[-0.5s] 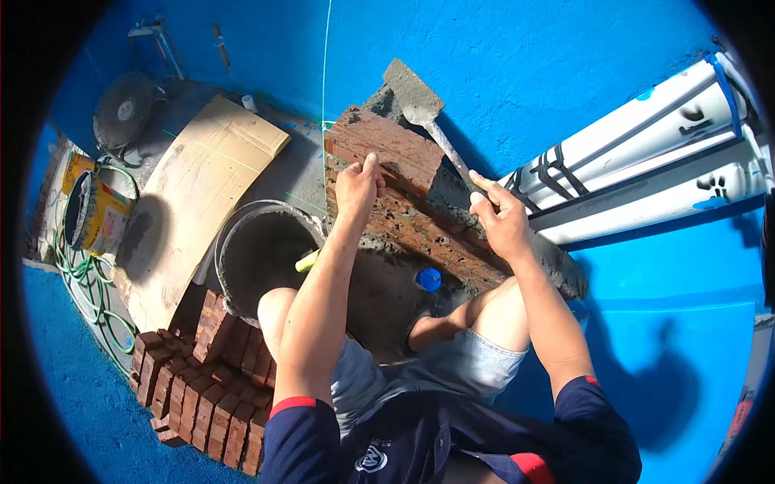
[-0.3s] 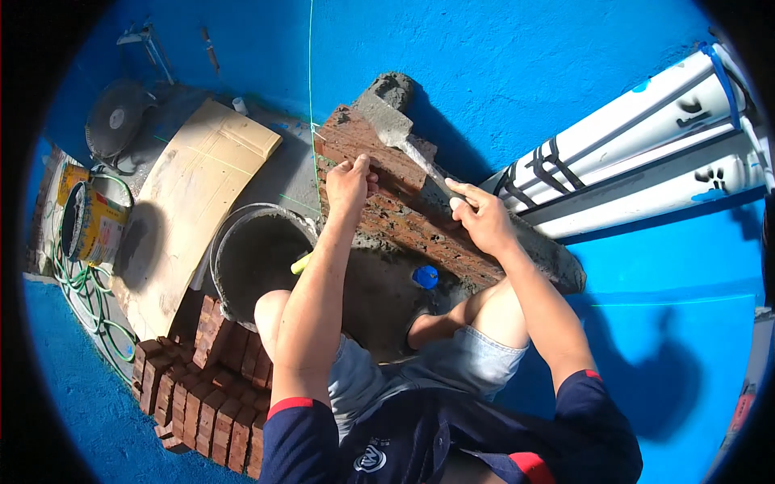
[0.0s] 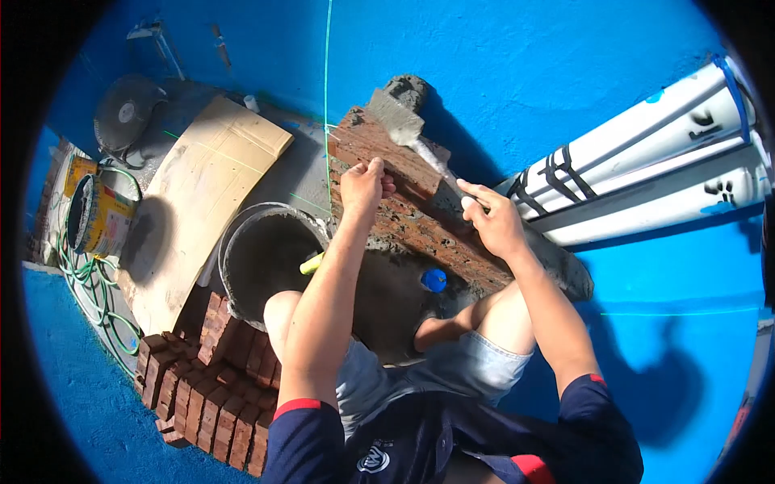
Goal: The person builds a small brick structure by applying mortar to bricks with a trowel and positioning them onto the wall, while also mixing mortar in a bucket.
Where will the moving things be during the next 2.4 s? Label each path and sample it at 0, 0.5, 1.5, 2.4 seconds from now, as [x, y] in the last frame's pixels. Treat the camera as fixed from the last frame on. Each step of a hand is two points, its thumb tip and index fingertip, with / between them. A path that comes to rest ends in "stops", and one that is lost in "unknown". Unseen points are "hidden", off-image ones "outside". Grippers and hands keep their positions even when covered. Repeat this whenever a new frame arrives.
metal bricklaying trowel: [418, 145] [421, 142] [381, 211] [491, 220]
left hand: [378, 157]/[381, 174] [372, 153]/[374, 166] [246, 133]/[270, 142] [342, 140]/[345, 153]
right hand: [467, 201]/[461, 183] [466, 196]/[462, 179] [401, 239]/[411, 243] [484, 280]/[482, 296]

